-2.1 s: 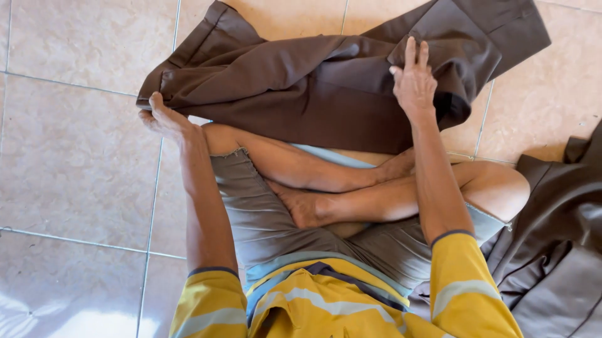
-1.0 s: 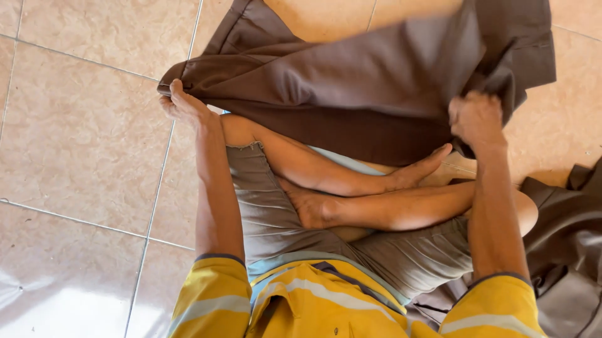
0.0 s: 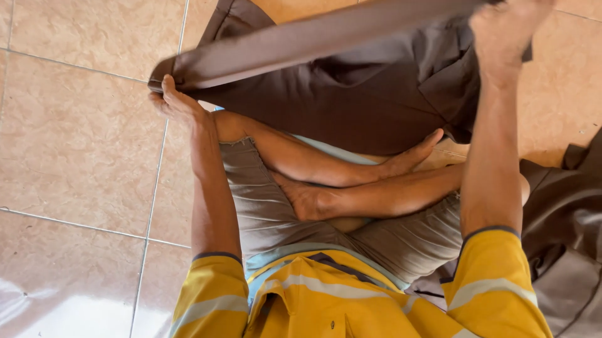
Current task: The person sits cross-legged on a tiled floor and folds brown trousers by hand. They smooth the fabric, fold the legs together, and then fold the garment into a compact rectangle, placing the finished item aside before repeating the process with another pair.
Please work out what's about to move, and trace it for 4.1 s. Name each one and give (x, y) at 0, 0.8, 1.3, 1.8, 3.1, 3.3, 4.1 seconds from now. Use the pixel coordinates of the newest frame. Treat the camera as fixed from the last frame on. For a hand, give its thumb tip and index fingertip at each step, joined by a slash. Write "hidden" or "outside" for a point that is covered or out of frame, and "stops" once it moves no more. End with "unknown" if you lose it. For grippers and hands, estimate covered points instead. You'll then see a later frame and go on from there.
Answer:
brown trousers: (343, 75) (340, 89) (334, 86) (355, 83) (288, 63) (314, 59) (309, 72)
left hand: (166, 79)/(160, 88) (164, 81)/(161, 85) (161, 84)/(153, 89) (359, 108)/(343, 70) (197, 65)/(199, 64) (200, 63)/(203, 61) (199, 68)/(205, 70)

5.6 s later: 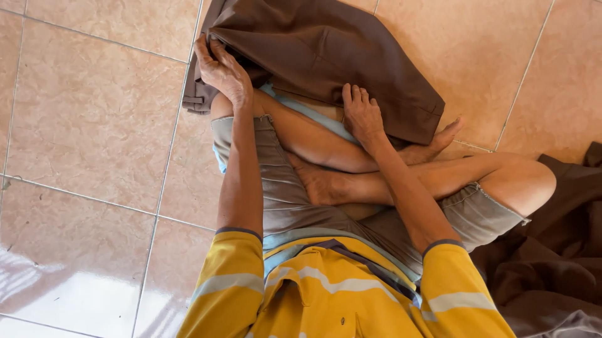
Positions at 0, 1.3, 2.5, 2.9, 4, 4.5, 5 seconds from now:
brown trousers: (310, 56) (349, 38) (318, 40) (323, 34) (321, 37) (348, 42) (337, 44)
left hand: (210, 41)/(213, 38) (247, 81)/(248, 59) (318, 83)/(307, 57) (315, 84)/(305, 59) (326, 68)/(303, 51) (452, 49)/(448, 41) (326, 104)/(331, 93)
right hand: (348, 105)/(350, 86) (463, 113)/(464, 95) (404, 93)/(412, 85) (479, 69)/(500, 73) (398, 85)/(403, 80) (475, 55)/(443, 55) (453, 98)/(455, 98)

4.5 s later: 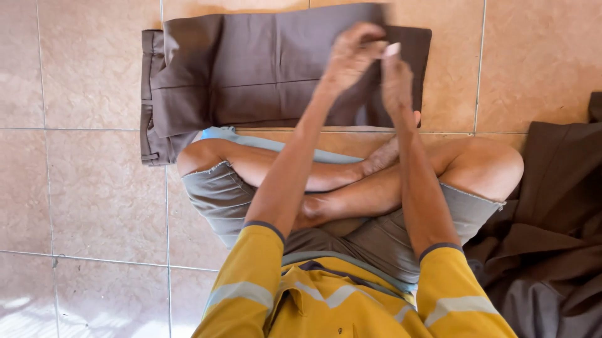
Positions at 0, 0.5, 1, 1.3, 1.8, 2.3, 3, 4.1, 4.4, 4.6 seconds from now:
brown trousers: (277, 70) (283, 70) (270, 78) (269, 77) (276, 72) (276, 80) (287, 77) (249, 82) (284, 77) (291, 78)
left hand: (378, 46)/(373, 39) (288, 127)/(289, 115) (288, 117)/(290, 115) (291, 122)/(292, 120) (287, 121)/(292, 123) (297, 124)/(297, 109) (297, 119)/(294, 109) (280, 119)/(278, 97) (291, 115)/(290, 103) (292, 116)/(289, 106)
right hand: (392, 48)/(373, 53) (417, 85)/(421, 84) (420, 88)/(426, 87) (416, 89)/(432, 87) (426, 71)/(433, 87) (426, 64)/(434, 64) (452, 72)/(471, 62) (373, 71)/(390, 67) (435, 65)/(449, 58) (380, 76)/(399, 75)

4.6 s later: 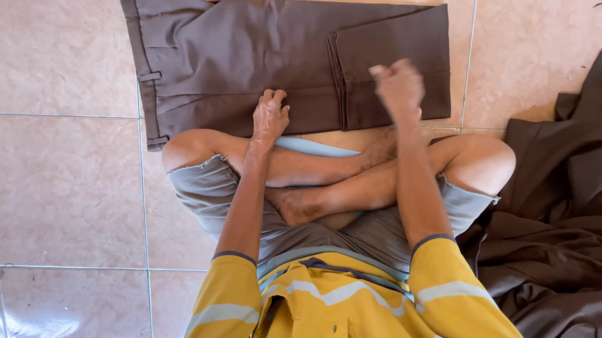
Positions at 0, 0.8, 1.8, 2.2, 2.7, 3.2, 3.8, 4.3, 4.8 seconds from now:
brown trousers: (287, 68) (274, 66) (311, 65) (295, 62) (289, 61) (317, 58) (315, 58) (270, 42) (294, 52)
left hand: (286, 108)/(284, 97) (288, 98)/(278, 87) (321, 103)/(320, 84) (325, 109)/(343, 104) (330, 114)/(339, 112) (285, 89)/(265, 69) (266, 65)/(252, 59) outside (312, 128)/(310, 107)
right hand: (379, 70)/(398, 70) (403, 56)/(408, 48) (471, 33)/(484, 39) outside (348, 90)/(364, 95) (335, 84)/(365, 62) (329, 84)/(356, 64) (341, 92)/(354, 80) (350, 98)/(340, 113)

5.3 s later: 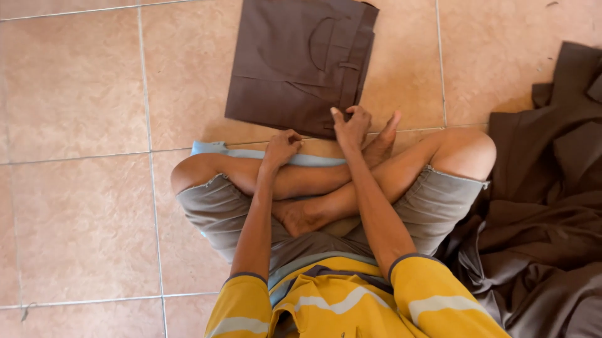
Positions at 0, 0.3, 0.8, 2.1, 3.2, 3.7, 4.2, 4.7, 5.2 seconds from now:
brown trousers: (301, 66) (300, 67) (308, 69) (298, 74) (272, 82) (268, 80) (275, 79) (283, 78) (284, 79)
left hand: (302, 143)/(301, 139) (297, 142)/(298, 136) (275, 121)/(276, 119) (256, 98)/(234, 83) (252, 112)/(218, 99) (256, 111)/(217, 102) (265, 115)/(226, 98) (272, 114)/(234, 88) (274, 110)/(238, 86)
right hand: (336, 110)/(352, 110) (338, 110)/(353, 111) (362, 109)/(373, 107) (290, 165)/(298, 145) (327, 104)/(343, 105) (289, 109)/(298, 86) (299, 109)/(307, 87) (304, 107)/(317, 85) (343, 90)/(353, 92)

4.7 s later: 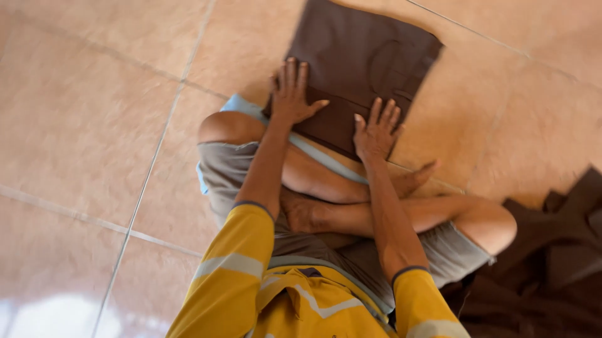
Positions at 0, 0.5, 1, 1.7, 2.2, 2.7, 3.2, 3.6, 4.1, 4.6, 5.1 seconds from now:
brown trousers: (356, 77) (365, 77) (364, 81) (368, 89) (367, 93) (364, 92) (277, 96) outside (24, 188) (54, 162) (107, 171)
left hand: (326, 105)/(303, 63) (331, 103)/(307, 63) (316, 92)/(296, 60) (314, 99)/(307, 69) (304, 86)/(285, 74) (307, 83)/(296, 75) (230, 91)/(222, 93) (1, 193)/(5, 215) (100, 217)/(65, 236) (139, 206)/(104, 215) (204, 129)/(153, 109)
right hand: (360, 114)/(382, 99) (400, 115)/(407, 121) (403, 115)/(406, 124) (390, 115)/(414, 105) (406, 116)/(415, 126) (405, 112)/(418, 112) (371, 62)/(377, 62) (139, 48)/(142, 39) (137, 124)/(110, 104) (160, 138)/(136, 109) (300, 75)/(327, 36)

